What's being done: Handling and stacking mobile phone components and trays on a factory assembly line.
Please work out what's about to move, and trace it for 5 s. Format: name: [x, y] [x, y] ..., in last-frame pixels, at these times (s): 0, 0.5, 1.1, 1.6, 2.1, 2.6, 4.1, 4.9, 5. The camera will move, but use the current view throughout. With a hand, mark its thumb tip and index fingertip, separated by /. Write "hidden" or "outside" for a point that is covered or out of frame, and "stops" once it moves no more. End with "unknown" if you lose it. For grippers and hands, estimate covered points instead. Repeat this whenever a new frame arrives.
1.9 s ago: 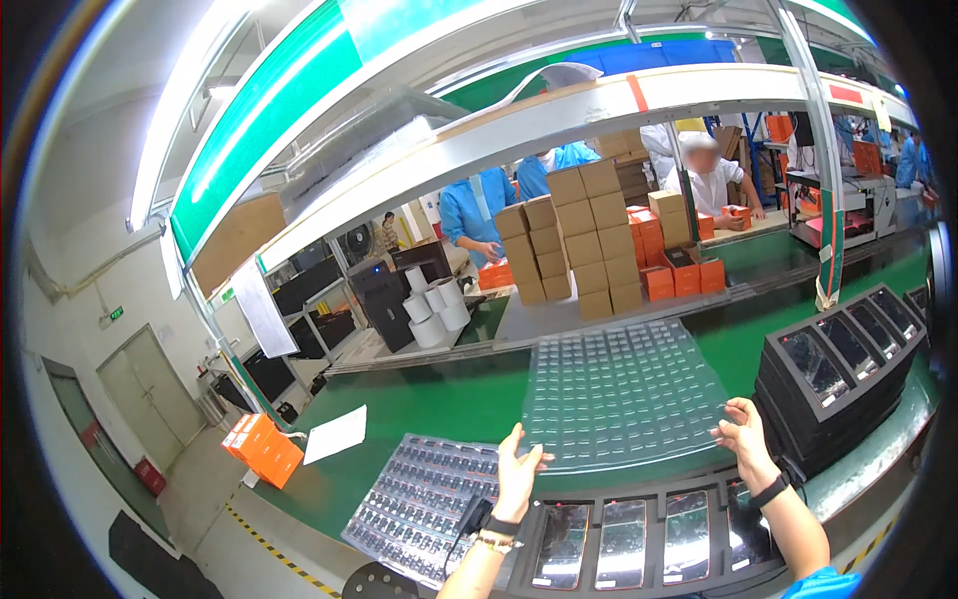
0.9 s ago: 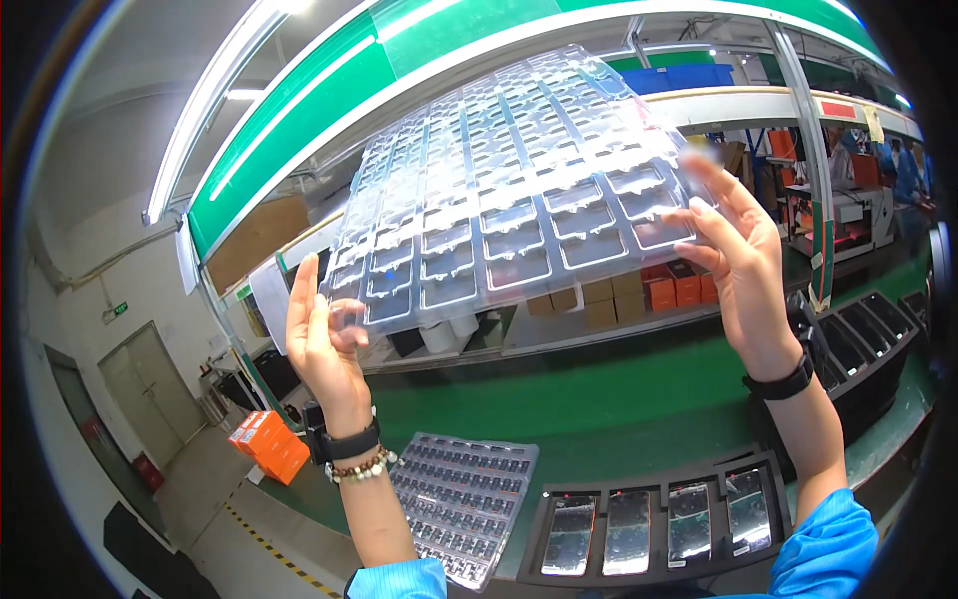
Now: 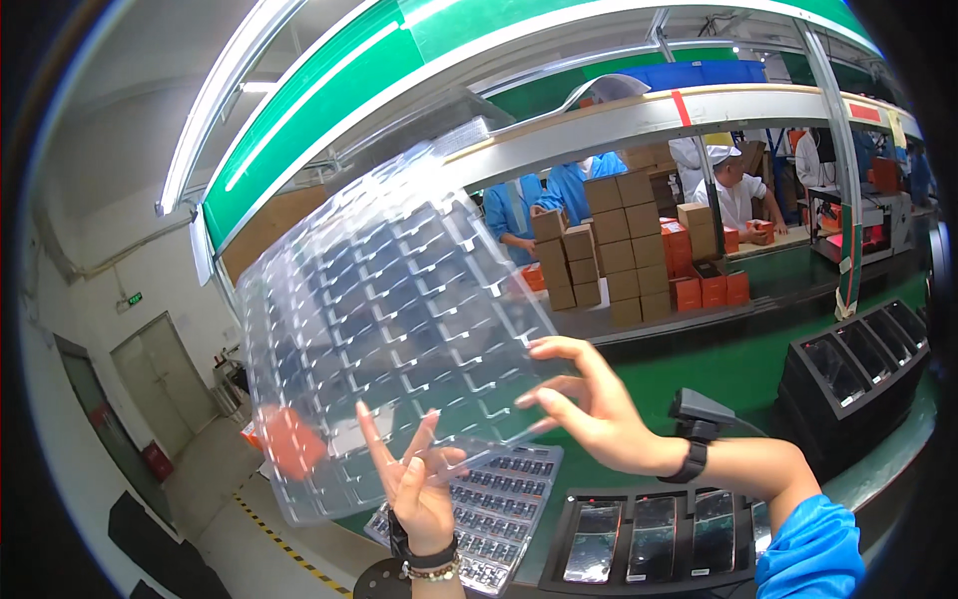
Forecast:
empty clear plastic tray: [386, 329] [303, 366] [319, 373] [319, 285] [339, 218] [345, 169] [379, 143] [362, 147] [359, 148]
stack of clear plastic trays: [419, 127] [408, 135] [412, 125] [444, 104] [471, 92] [485, 77] [507, 67] [496, 69] [494, 70]
left hand: [398, 460]/[352, 413] [309, 492]/[284, 450] [318, 481]/[300, 443] [297, 381]/[286, 345] [302, 269]/[307, 256] [287, 213]/[288, 219] [295, 173]/[305, 177] [298, 146]/[299, 158] [293, 149]/[296, 160]
right hand: [544, 393]/[541, 336] [493, 119]/[473, 95] [464, 91]/[457, 82] [501, 64]/[477, 54] [556, 56]/[523, 40] [591, 47]/[573, 30] [620, 20]/[610, 8] [609, 28]/[580, 5] [611, 32]/[585, 8]

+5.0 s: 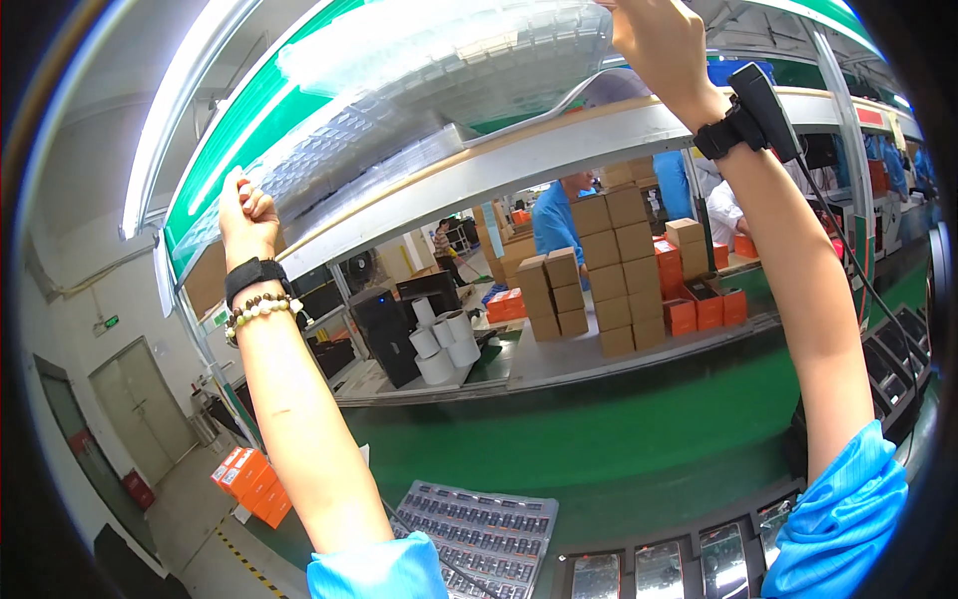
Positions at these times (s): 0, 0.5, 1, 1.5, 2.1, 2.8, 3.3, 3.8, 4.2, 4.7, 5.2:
empty clear plastic tray: [307, 165] [309, 181] [292, 197] [342, 161] [357, 151] [349, 166] [349, 166] [349, 166] [351, 172] [352, 186] hidden
stack of clear plastic trays: [472, 57] [494, 48] [522, 54] [522, 57] [524, 57] [545, 70] [539, 72] [531, 74] [534, 79] [552, 96] hidden
left hand: [235, 168]/[238, 182] [276, 194]/[276, 206] [265, 209]/[235, 256] [286, 172]/[282, 176] [368, 161]/[340, 147] [440, 155]/[411, 95] [467, 122]/[388, 77] [428, 154]/[379, 117] [394, 168]/[378, 140] [483, 243]/[467, 211] outside
right hand: [622, 11]/outside outside outside outside [700, 3]/outside [665, 33]/outside [658, 14]/outside [646, 18]/outside [658, 23]/outside unknown

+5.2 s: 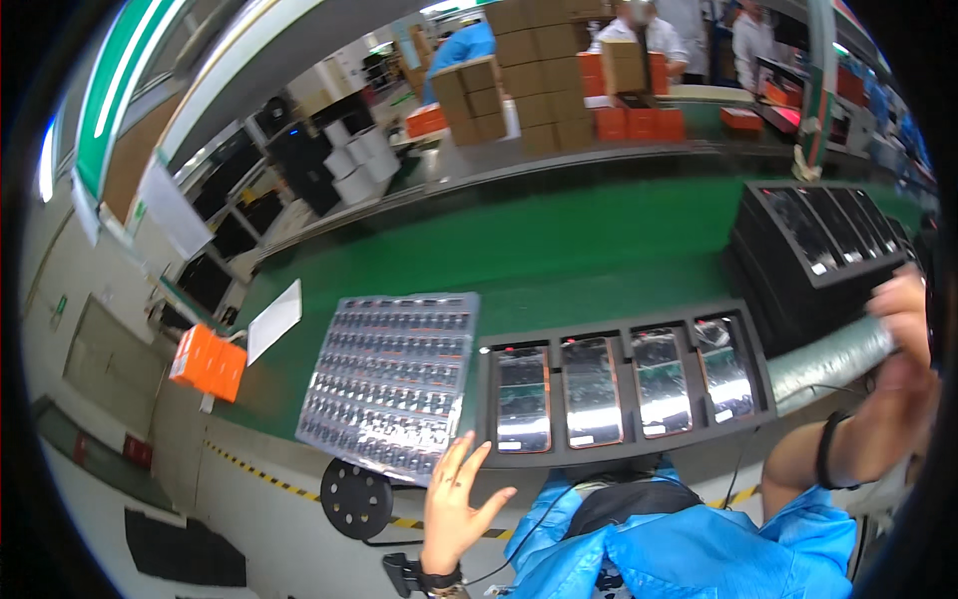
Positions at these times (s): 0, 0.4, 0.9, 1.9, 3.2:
clear tray filled with SIM holders: [392, 382] [392, 382] [392, 382] [408, 379] [409, 357]
orange smartphone: [522, 398] [525, 400] [529, 397] [535, 397] [584, 352]
orange smartphone: [591, 391] [595, 394] [596, 385] [592, 379] [605, 365]
orange smartphone: [724, 368] [731, 373] [725, 354] [711, 336] [711, 336]
left hand: [504, 487]/[479, 445] [496, 438]/[481, 417] [496, 426]/[479, 409] [452, 464]/[411, 464] [598, 388]/[576, 346]

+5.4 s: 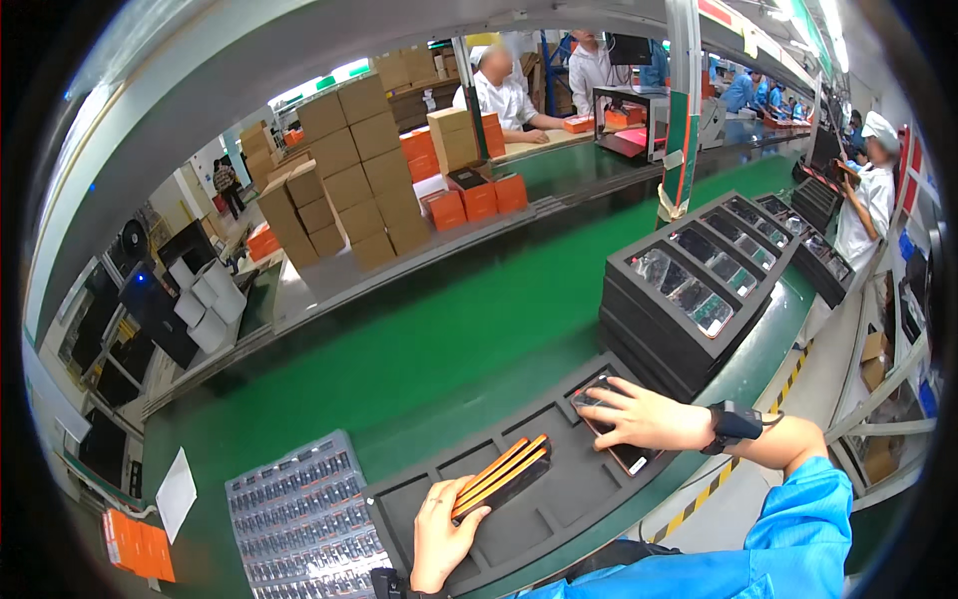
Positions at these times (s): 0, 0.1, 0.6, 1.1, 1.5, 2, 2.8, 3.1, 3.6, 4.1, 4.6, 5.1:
orange smartphone: [489, 469] [490, 467] [487, 468] [491, 473] [495, 494] stops
orange smartphone: [498, 473] [500, 470] [497, 472] [500, 475] [509, 511] [518, 507] stops
orange smartphone: [506, 482] [507, 480] [503, 483] [500, 484] [520, 521] stops
orange smartphone: [618, 430] [625, 424] [580, 477] [497, 513] [530, 528] [518, 534] stops
left hand: [489, 507]/[471, 479] [489, 508]/[472, 478] [486, 510]/[470, 479] [459, 503]/[466, 486] [505, 546]/[486, 504] outside [406, 597]/outside outside outside outside outside outside
right hand: [620, 439]/[604, 439] [622, 438]/[609, 439] [604, 460]/[575, 458] [510, 521]/[478, 516] [560, 511]/[521, 483] [555, 551]/[547, 531] [528, 573]/[510, 572] stops

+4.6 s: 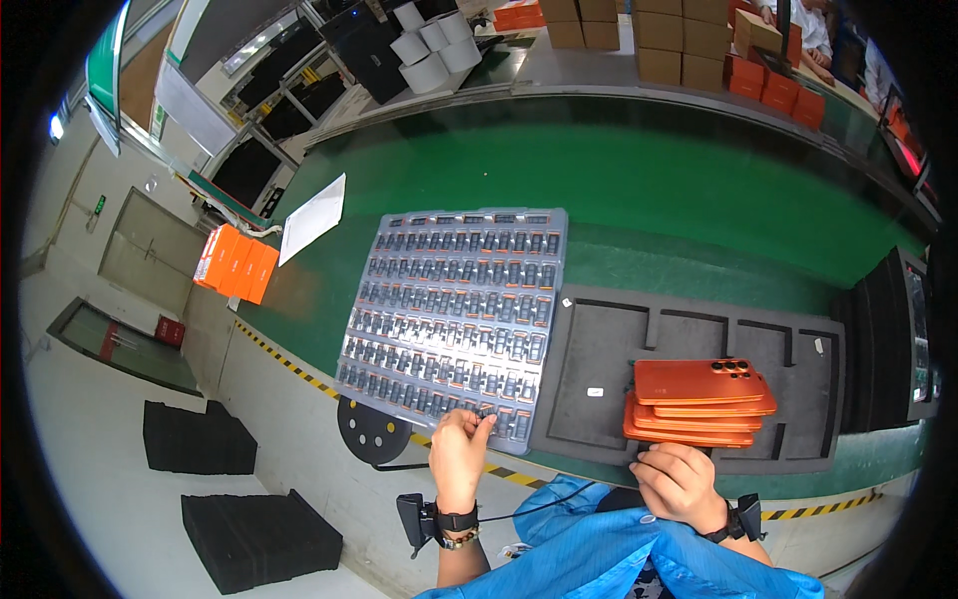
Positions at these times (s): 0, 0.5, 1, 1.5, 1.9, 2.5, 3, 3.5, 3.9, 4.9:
orange smartphone: [699, 380] [699, 380] [699, 380] [699, 380] [699, 380] [699, 380] [680, 383] [708, 352] [702, 352] [710, 351]
orange smartphone: [709, 409] [709, 409] [709, 409] [709, 409] [709, 409] [709, 409] [688, 407] [714, 365] [707, 363] [719, 360]
orange smartphone: [698, 424] [698, 424] [698, 424] [698, 424] [698, 424] [698, 424] [681, 422] [708, 378] stops
orange smartphone: [687, 437] [687, 437] [687, 437] [687, 437] [687, 437] [687, 437] [677, 438] [708, 390] stops
small bunch of SIM card holders: [482, 418] [469, 414] [471, 416] [480, 418] [476, 413] [703, 460] hidden hidden hidden [753, 321]
left hand: [488, 420]/[471, 425] [479, 416]/[460, 412] [484, 415]/[468, 418] [488, 420]/[468, 420] [482, 415]/[469, 412] [695, 461]/[696, 448] [648, 453]/[651, 452] [669, 407]/[674, 394] [671, 403]/[679, 394] [666, 387]/[671, 382]
right hand: [646, 475]/[637, 468] [645, 477]/[635, 468] [645, 477]/[637, 468] [645, 477]/[635, 468] [646, 478]/[637, 469] [705, 476]/[719, 459] [790, 421]/[796, 432] [772, 381]/[783, 374] [782, 349]/[794, 349] [778, 333]/[768, 315]

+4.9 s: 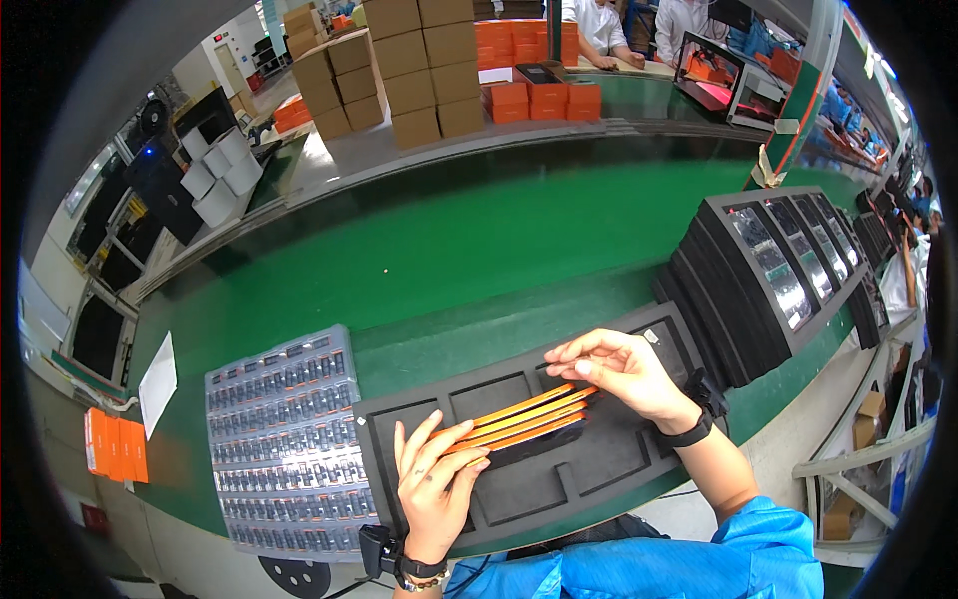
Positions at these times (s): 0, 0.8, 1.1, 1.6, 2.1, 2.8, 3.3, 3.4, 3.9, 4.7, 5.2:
orange smartphone: [516, 409] [498, 416] [499, 413] [504, 410] [502, 408] [528, 401] [518, 397] [521, 397] [521, 396] [506, 401] [498, 397]
orange smartphone: [524, 418] [508, 425] [509, 422] [520, 418] [520, 418] [548, 415] [534, 409] [536, 409] [535, 408] [526, 408] [515, 404]
orange smartphone: [524, 428] [520, 431] [519, 430] [514, 430] [514, 430] [544, 424] [535, 417] [538, 417] [539, 417] [523, 421] [512, 418]
orange smartphone: [527, 440] [525, 441] [524, 440] [514, 444] [514, 444] [546, 431] [537, 425] [539, 425] [539, 425] [514, 435] [513, 436]
small bunch of SIM card holders: [545, 367] hidden hidden [530, 490] hidden hidden hidden hidden hidden hidden [534, 466]
left hand: [485, 461]/[484, 456] [476, 459]/[476, 448] [481, 464]/[458, 442] [527, 491]/[521, 480] [503, 470]/[495, 469] [482, 467]/[481, 463] [489, 465]/[488, 459] [494, 467]/[495, 462] [508, 478]/[511, 471] [514, 466]/[504, 449] [525, 479]/[523, 465]
right hand: [579, 365]/[560, 353] [559, 401]/[558, 388] [569, 435]/[562, 394] [537, 502]/[545, 487] [585, 382]/[584, 372] [573, 415]/[571, 400] [567, 408]/[561, 390] [567, 421]/[564, 392] [569, 421]/[567, 390] [552, 471]/[549, 441] [539, 475]/[544, 463]

